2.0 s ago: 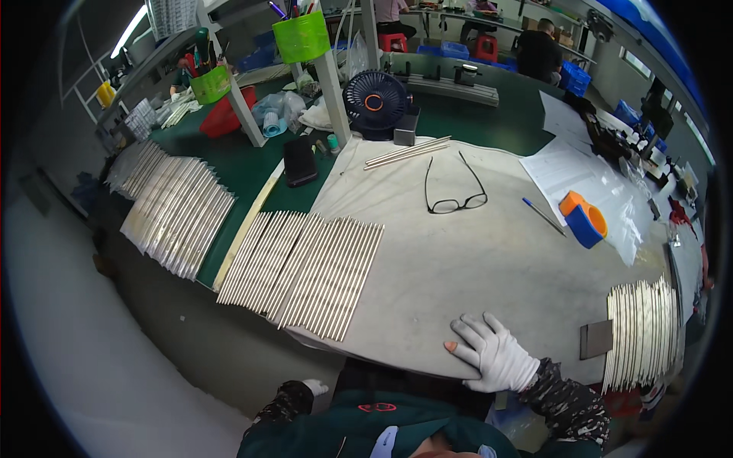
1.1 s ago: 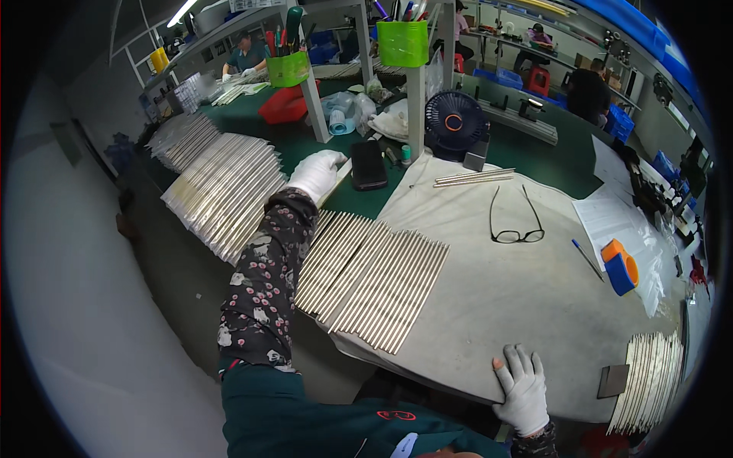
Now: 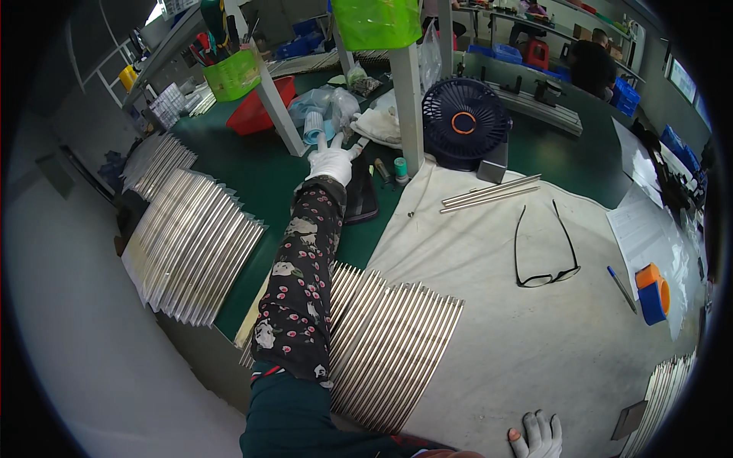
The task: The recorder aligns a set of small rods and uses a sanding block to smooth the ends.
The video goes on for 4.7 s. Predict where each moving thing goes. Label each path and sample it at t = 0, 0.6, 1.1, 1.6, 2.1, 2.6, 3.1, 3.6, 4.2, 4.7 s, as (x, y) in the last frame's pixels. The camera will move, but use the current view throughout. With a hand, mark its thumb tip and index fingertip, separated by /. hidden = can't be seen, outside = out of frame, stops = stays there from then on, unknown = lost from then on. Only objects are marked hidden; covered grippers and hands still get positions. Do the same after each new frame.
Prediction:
left hand: (346, 161)/(348, 145) (335, 169)/(354, 149) (334, 169)/(352, 150) (341, 167)/(354, 150) (334, 160)/(341, 147) (304, 177)/(330, 159) (342, 164)/(356, 150) (330, 169)/(347, 151) (322, 171)/(341, 151) (339, 166)/(354, 150)

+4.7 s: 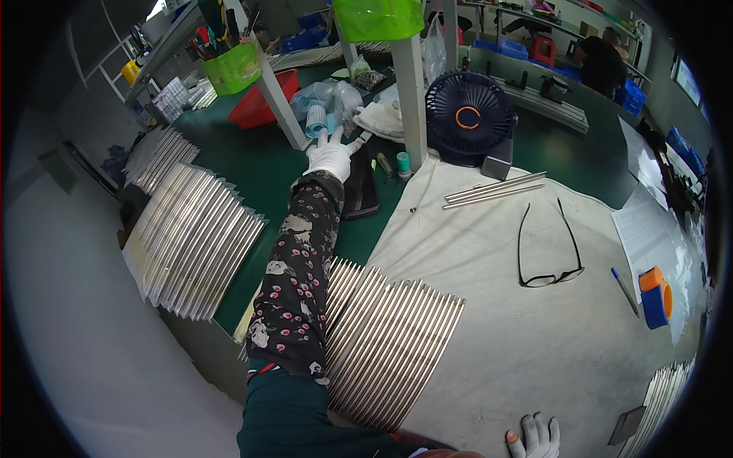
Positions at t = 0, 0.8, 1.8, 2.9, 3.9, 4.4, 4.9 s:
orange and blue tape dispenser: (655, 298) (655, 298) (655, 298) (655, 298) (649, 302) (653, 285) (677, 308)
left hand: (341, 160)/(357, 144) (324, 171)/(338, 152) (325, 215)/(343, 187) (483, 421)/(502, 399) (476, 431)/(497, 414) (470, 432)/(490, 417) unknown
right hand: outside/(509, 431) (500, 457)/(510, 426) (506, 450)/(508, 423) (584, 376)/(591, 358) (637, 334)/(650, 314) (649, 310)/(657, 309) (679, 312)/(685, 303)

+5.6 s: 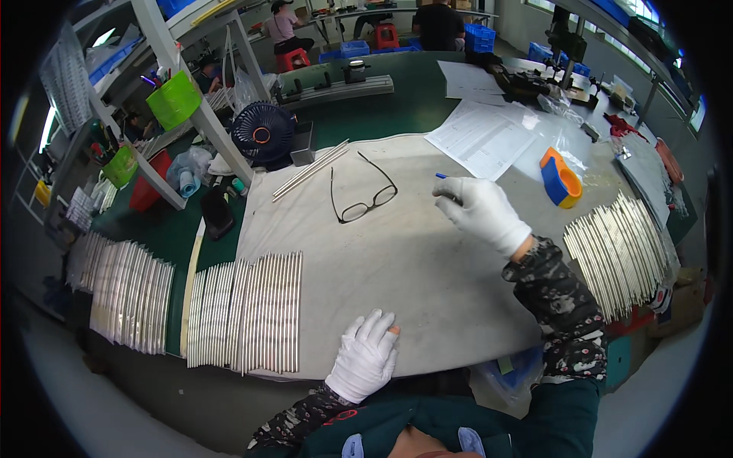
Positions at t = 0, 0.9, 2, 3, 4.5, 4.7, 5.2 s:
black-framed glasses: (368, 202) (408, 211) (498, 452) hidden hidden hidden hidden
left hand: (391, 349)/(393, 329) (392, 350)/(393, 327) outside (389, 333)/(391, 317) (378, 329)/(376, 324) stops
right hand: (441, 199)/(440, 194) (431, 189)/(432, 185) (599, 449)/(615, 430) (461, 257)/(461, 244) (457, 279)/(459, 260) (456, 279)/(459, 261) unknown

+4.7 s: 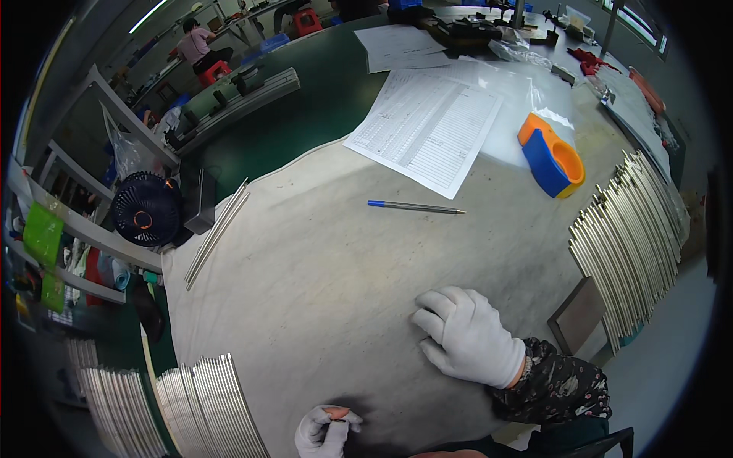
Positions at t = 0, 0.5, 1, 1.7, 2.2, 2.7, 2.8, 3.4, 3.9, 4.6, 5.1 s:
dark brown sanding block: (576, 315) (576, 315) (576, 315) (576, 315) (576, 315) (576, 315) (576, 315) (567, 317) (561, 281) (564, 271) (572, 278)
left hand: (342, 422)/(339, 411) (345, 422)/(342, 411) (340, 420)/(337, 410) (343, 421)/(342, 411) (338, 387)/(338, 375) (344, 435)/(343, 432) (339, 422)/(333, 417) (348, 407)/(330, 386) (364, 411)/(343, 391) (380, 410)/(356, 389) (447, 378)/(429, 350)

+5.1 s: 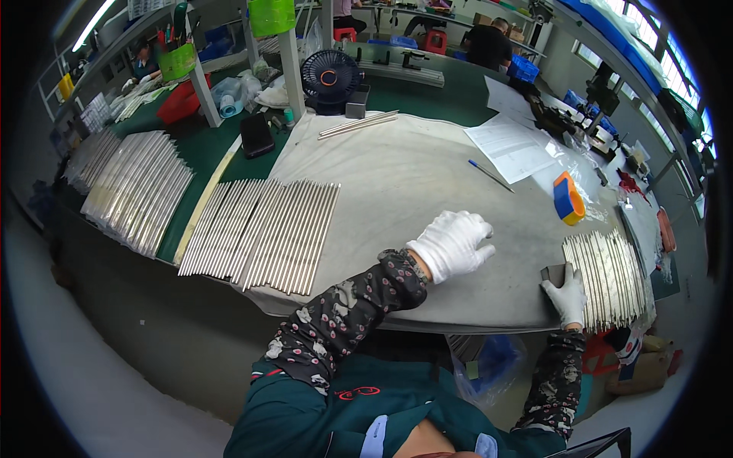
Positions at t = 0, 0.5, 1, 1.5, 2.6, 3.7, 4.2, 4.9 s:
dark brown sanding block: (557, 276) (524, 184) (523, 169) stops
blue-capped pen: (490, 176) (490, 176) (487, 173) (489, 160) stops
wide row of metal rods: (282, 235) (282, 235) (282, 235) (282, 235) (296, 238) (302, 244) (309, 247) (309, 247)
left hand: (487, 254)/(481, 235) (465, 248)/(464, 237) (462, 252)/(463, 242) (467, 252)/(469, 242) (340, 242)/(311, 207) (303, 267)/(274, 234) (243, 234)/(235, 235) (235, 232)/(229, 225)
right hand: (543, 287)/(569, 265) (515, 200)/(531, 172) (499, 182)/(499, 182) (498, 179)/(500, 172) (471, 225)/(477, 202) unknown

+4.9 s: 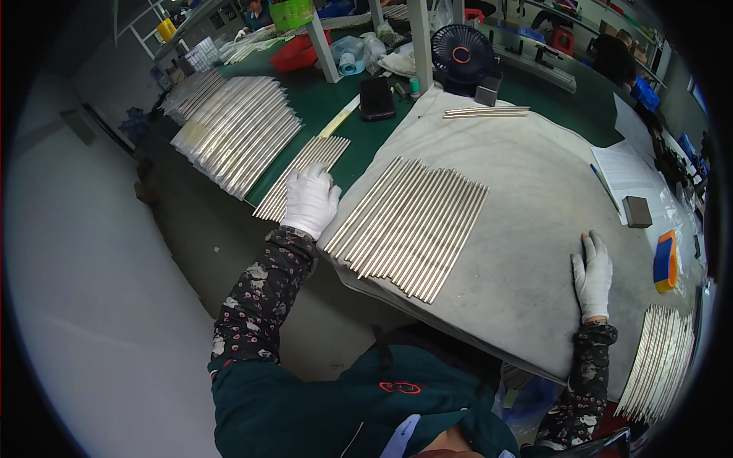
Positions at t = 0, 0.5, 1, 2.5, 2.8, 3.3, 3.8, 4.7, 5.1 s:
small bunch of metal rods: (301, 177) (303, 173) (306, 176) (306, 170) (315, 168) (348, 178) (354, 192) (359, 182) (404, 216)
left hand: (335, 191)/(330, 183) (334, 167)/(311, 151) (281, 169)/(258, 178) (296, 198)/(284, 169) (295, 192)/(292, 178) (343, 201)/(342, 184) (365, 215)/(342, 185) (379, 188)/(367, 146) (555, 340)/(583, 285)

